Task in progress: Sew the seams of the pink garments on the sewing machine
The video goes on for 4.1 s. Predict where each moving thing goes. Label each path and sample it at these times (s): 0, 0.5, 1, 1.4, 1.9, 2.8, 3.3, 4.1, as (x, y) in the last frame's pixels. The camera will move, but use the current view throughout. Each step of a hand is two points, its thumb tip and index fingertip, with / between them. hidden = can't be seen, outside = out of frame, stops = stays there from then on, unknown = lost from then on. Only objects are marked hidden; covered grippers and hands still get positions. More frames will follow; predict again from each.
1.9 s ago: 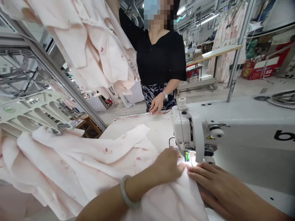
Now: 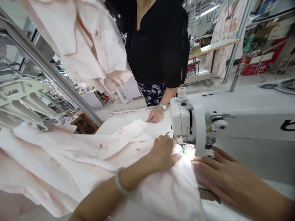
pink patterned garment: (131, 157) (135, 167) (132, 162) (133, 161) (133, 162) (132, 164) (133, 159) (137, 159)
left hand: (180, 156)/(177, 151) (179, 175)/(184, 182) (185, 176)/(190, 174) (192, 189)/(189, 162) (172, 156)/(171, 159) (183, 180)/(189, 174) (180, 170)/(184, 166) (185, 169)/(186, 169)

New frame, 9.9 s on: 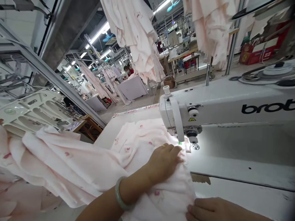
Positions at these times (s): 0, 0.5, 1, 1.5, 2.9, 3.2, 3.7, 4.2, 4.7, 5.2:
pink patterned garment: (141, 157) (142, 156) (142, 153) (143, 157) (143, 153) (144, 153) (142, 149) (142, 146) (139, 147) (138, 148)
left hand: (179, 157)/(179, 153) (176, 159)/(185, 152) (178, 156)/(185, 151) (182, 165)/(180, 170) (178, 160)/(183, 155) (180, 164)/(185, 161) (178, 158)/(183, 158) (177, 151)/(178, 151) (173, 159)/(168, 162) (181, 155)/(171, 158)

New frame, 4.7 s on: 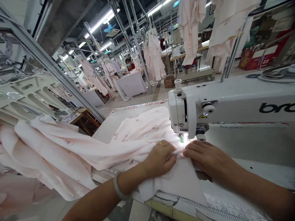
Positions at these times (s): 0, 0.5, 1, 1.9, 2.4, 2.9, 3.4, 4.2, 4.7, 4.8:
left hand: (176, 156)/(170, 158) (184, 152)/(174, 155) (180, 159)/(182, 159) (178, 152)/(184, 154) (177, 151)/(179, 152) (177, 151)/(180, 152) (170, 152)/(176, 150) (180, 151)/(183, 150) (179, 154)/(180, 157) (181, 154)/(179, 158)
right hand: (190, 154)/(185, 158) (191, 166)/(191, 171) (193, 171)/(196, 176) (192, 153)/(184, 149) (193, 152)/(184, 151) (193, 151)/(185, 151) (193, 162)/(190, 163) (189, 164)/(184, 159) (191, 165)/(186, 167) (191, 165)/(187, 168)

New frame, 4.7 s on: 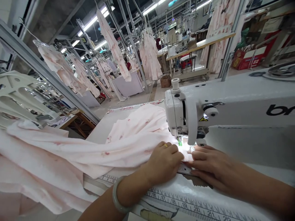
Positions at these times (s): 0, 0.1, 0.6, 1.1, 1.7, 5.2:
pink patterned garment: (136, 141) (137, 141) (137, 141) (137, 141) (137, 141) (102, 178)
left hand: (177, 157)/(178, 160) (179, 158)/(177, 162) (178, 157)/(179, 157) (177, 157)/(181, 159) (179, 156)/(184, 159) outside/(110, 193)
right hand: (190, 171)/(185, 172) (190, 171)/(186, 173) (189, 166)/(188, 169) (191, 163)/(192, 169) (189, 165)/(189, 170) (119, 188)/(128, 179)

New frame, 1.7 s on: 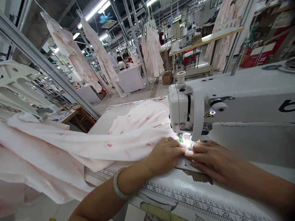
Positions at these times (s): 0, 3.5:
pink patterned garment: (137, 136) (103, 171)
left hand: (179, 152)/(184, 155) outside/(110, 186)
right hand: (190, 161)/(189, 166) (120, 182)/(129, 173)

